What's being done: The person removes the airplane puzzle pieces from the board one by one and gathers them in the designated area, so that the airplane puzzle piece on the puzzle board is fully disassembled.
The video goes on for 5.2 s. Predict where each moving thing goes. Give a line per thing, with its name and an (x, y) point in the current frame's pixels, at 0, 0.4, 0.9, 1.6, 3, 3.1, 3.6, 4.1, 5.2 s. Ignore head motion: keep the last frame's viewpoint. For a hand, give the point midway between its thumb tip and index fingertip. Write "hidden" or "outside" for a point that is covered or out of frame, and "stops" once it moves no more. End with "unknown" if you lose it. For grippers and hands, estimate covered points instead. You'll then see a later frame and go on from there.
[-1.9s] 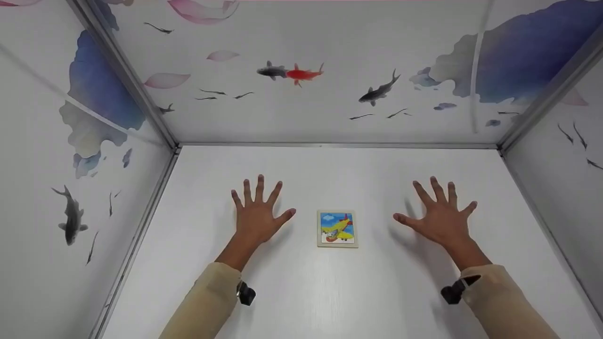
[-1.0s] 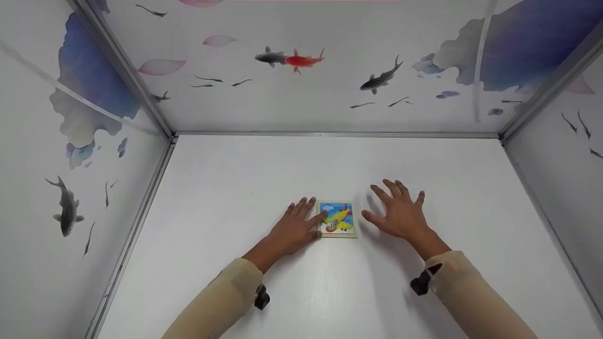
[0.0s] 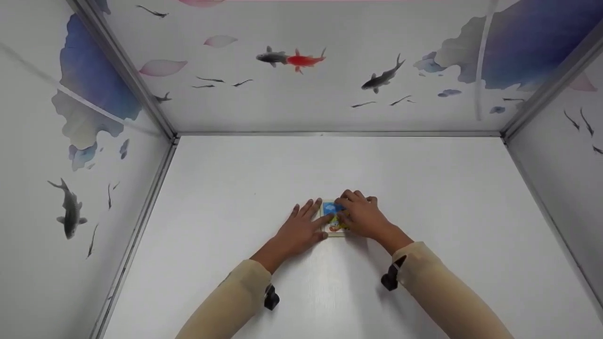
blue puzzle piece with cloud: (329, 208) (329, 208) (330, 208) (330, 209) (330, 209) (329, 209) (329, 208) (347, 205) (379, 207)
right hand: (340, 209) (336, 210) (334, 209) (333, 213) (334, 210) (333, 210) (332, 210) (356, 209) (385, 212)

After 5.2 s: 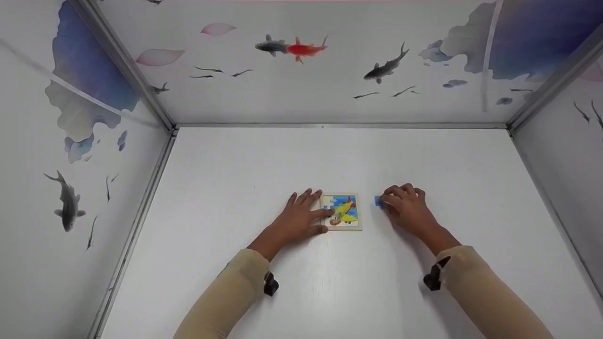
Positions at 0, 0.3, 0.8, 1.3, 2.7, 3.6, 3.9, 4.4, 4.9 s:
blue sky puzzle piece: (340, 200) (340, 200) (340, 200) (339, 201) (339, 201) (339, 201) (339, 200) (355, 197) (387, 199)
right hand: (386, 205) (386, 205) (367, 203) (343, 203) (343, 202) (342, 201) (342, 201) (358, 199) (388, 202)

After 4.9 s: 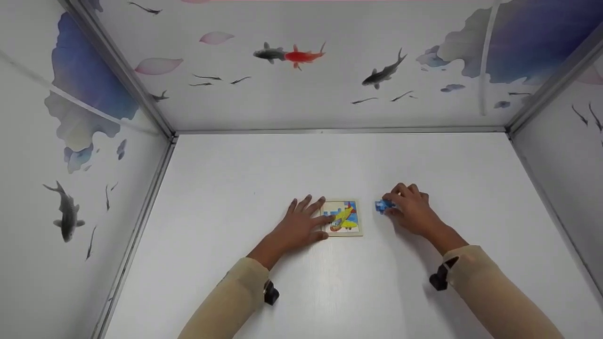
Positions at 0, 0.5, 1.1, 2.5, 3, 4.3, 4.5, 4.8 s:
right hand: (388, 207) (398, 210) (400, 210) (353, 208) (350, 207) (350, 213) (351, 212) (362, 211)

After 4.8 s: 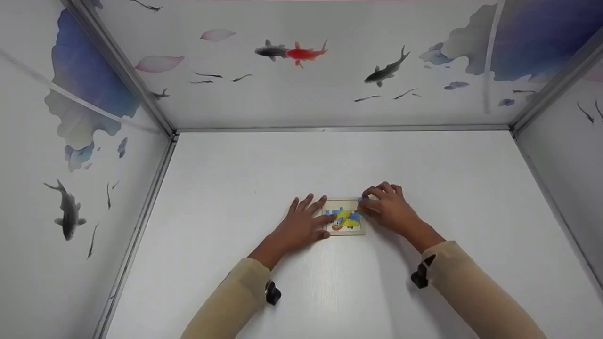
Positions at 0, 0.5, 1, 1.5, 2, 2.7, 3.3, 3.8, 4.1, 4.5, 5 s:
puzzle piece with red and yellow airplane tail: (363, 202) (395, 203) (418, 204) stops
right hand: (364, 210) (398, 207) (420, 207) (419, 208) (420, 207) (375, 203) (335, 216) stops

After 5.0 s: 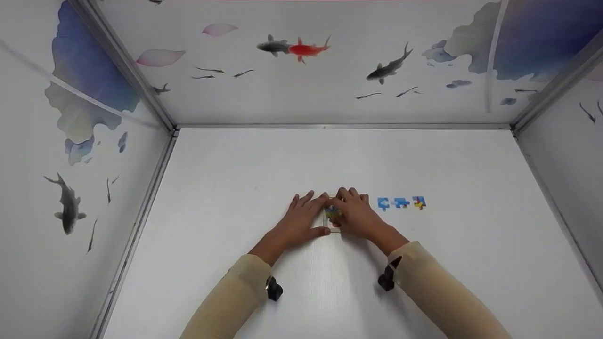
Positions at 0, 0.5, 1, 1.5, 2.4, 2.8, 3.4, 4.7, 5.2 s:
blue puzzle piece with yellow wing: (333, 213) (332, 213) (355, 214) (383, 221) (384, 220) (384, 220) hidden hidden hidden
right hand: (332, 211) (333, 213) (359, 217) (386, 227) (388, 226) (387, 224) (353, 213) (345, 211) (343, 211)

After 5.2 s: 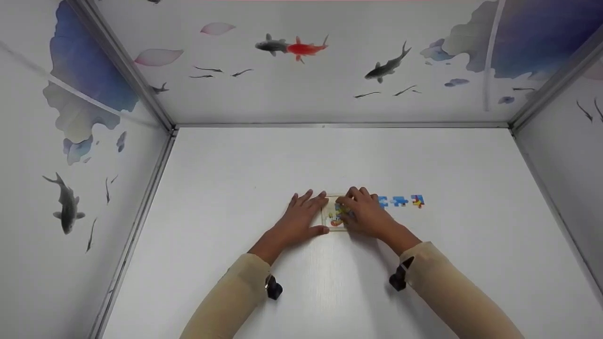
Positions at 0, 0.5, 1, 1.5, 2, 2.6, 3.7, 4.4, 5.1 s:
puzzle piece with yellow airplane body: (342, 211) (342, 211) (343, 210) (343, 211) (344, 212) (355, 212) (401, 217) (400, 218) (404, 215)
right hand: (342, 210) (342, 212) (342, 212) (343, 214) (342, 214) (356, 216) (403, 225) (396, 220) (353, 213)

